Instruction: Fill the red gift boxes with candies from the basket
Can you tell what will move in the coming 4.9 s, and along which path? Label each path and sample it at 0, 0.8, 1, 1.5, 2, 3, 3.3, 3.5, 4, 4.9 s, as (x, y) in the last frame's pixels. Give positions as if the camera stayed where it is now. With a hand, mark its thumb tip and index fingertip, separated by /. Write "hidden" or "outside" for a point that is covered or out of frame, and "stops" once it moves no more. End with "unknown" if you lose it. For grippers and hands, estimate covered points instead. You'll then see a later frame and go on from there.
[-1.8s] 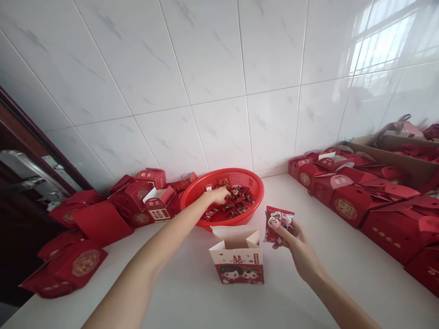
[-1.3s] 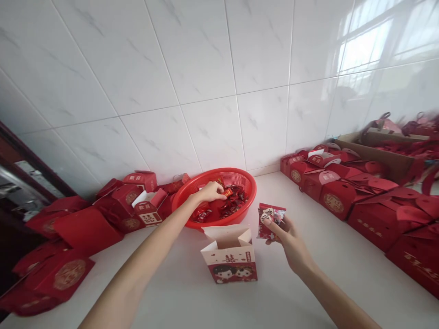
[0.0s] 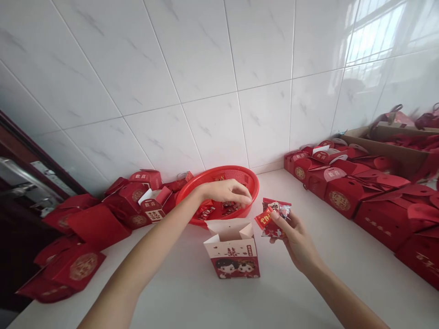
left hand: (249, 204)/(246, 208) (235, 212)/(236, 212) (240, 209)/(249, 201) (229, 197)/(238, 196) (234, 184)/(232, 185) (228, 207)/(234, 190) (232, 205)/(234, 196) (232, 203)/(232, 198) (234, 194)/(231, 195) (232, 195)/(240, 189)

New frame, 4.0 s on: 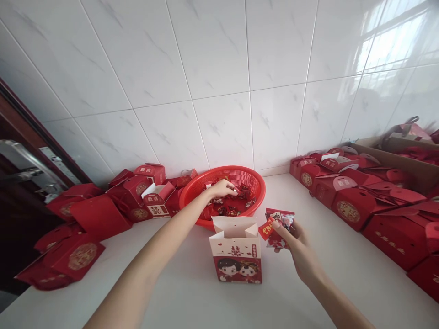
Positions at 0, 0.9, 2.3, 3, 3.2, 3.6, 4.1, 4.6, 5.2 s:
bunch of red and white candy packets: (279, 228) (279, 227) (282, 225) (284, 224) (283, 223) (284, 223) stops
small orange-red candy with gold lettering: (267, 228) (267, 228) (269, 228) (270, 226) (270, 225) (272, 225) (275, 227) stops
dark red wrapped candy: hidden hidden hidden hidden (237, 186) (232, 184) (227, 217) hidden hidden
left hand: (238, 196)/(234, 197) (235, 196)/(243, 191) (232, 202)/(232, 197) (237, 191)/(232, 194) (240, 181)/(237, 187) (233, 179)/(233, 185) (225, 222)/(231, 205) (227, 225)/(237, 222) (226, 227)/(237, 228)
right hand: (273, 220)/(272, 224) (274, 219)/(273, 224) (275, 219)/(276, 222) (277, 216)/(277, 220) (277, 216)/(276, 219) (278, 217)/(277, 218) (280, 218)/(281, 219) stops

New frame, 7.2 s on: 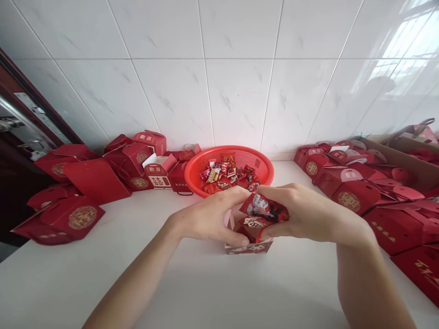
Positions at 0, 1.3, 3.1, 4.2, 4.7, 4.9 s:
red and cream gift box with cartoon couple: (249, 235) (252, 245) (254, 248) hidden (252, 244) (252, 239)
bunch of red and white candy packets: (262, 210) (259, 217) (250, 240) (247, 239) (247, 238) hidden
left hand: (249, 246)/(254, 213) (249, 233)/(254, 219) (244, 248)/(263, 216) unknown
right hand: (261, 230)/(272, 215) (268, 224)/(265, 222) (268, 239)/(262, 250) (251, 240)/(261, 250) (266, 239)/(275, 256) (254, 247)/(259, 249)

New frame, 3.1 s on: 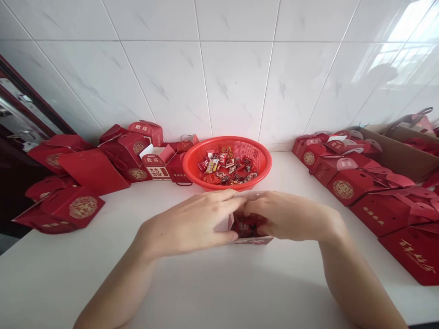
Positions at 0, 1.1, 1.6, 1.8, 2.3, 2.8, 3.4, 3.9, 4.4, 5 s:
red and cream gift box with cartoon couple: (251, 231) hidden (249, 229) (249, 223) (248, 213) (250, 204) (254, 215) (255, 216) (255, 218) (255, 220)
right hand: (264, 223)/(258, 233) (248, 225)/(258, 234) (263, 224)/(270, 238) (251, 232)/(256, 233) (259, 194)/(247, 192) (263, 192)/(262, 176) (267, 194)/(265, 199) (267, 194)/(267, 201) (267, 194)/(267, 201) (270, 193)/(270, 202)

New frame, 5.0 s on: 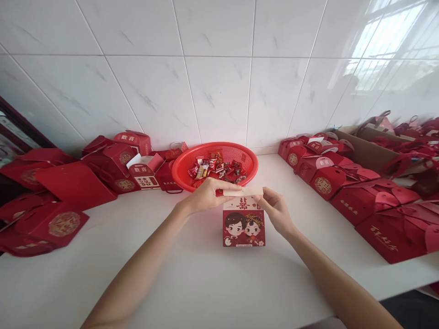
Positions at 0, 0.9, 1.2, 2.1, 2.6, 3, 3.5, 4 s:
red and cream gift box with cartoon couple: (244, 220) (246, 214) (248, 211) (252, 209) (251, 209) (252, 208) (256, 206) (258, 199)
left hand: (235, 199)/(243, 189) (239, 196)/(241, 189) (241, 195)/(228, 206) (240, 200)/(237, 202) (238, 196)/(229, 204) (237, 196)/(230, 205) (244, 203)/(245, 201) (245, 190)/(249, 194)
right hand: (256, 194)/(257, 203) (261, 190)/(257, 196) (262, 187)/(257, 191) (267, 184)/(265, 188) (269, 183)/(263, 186) (269, 183)/(267, 190) (272, 182)/(268, 186) (248, 201)/(269, 171)

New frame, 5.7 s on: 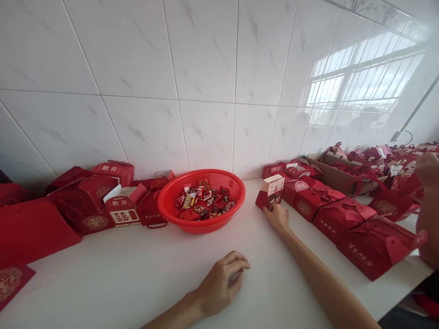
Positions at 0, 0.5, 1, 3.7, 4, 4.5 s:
red and cream gift box with cartoon couple: (270, 192) (265, 185) (261, 175) stops
red gift box with gold emblem and cord handles: (10, 285) (10, 285) (10, 285) (70, 276) (197, 259) (208, 252)
left hand: (241, 279)/(253, 275) (240, 280)/(252, 278) (239, 284)/(251, 281) (65, 236)/(45, 246) (191, 228)/(189, 235) (202, 228)/(204, 220)
right hand: (266, 207)/(265, 213) (260, 199)/(259, 203) (256, 188)/(257, 188) (245, 217)/(243, 218) (245, 216)/(244, 218) (221, 264)/(218, 247)

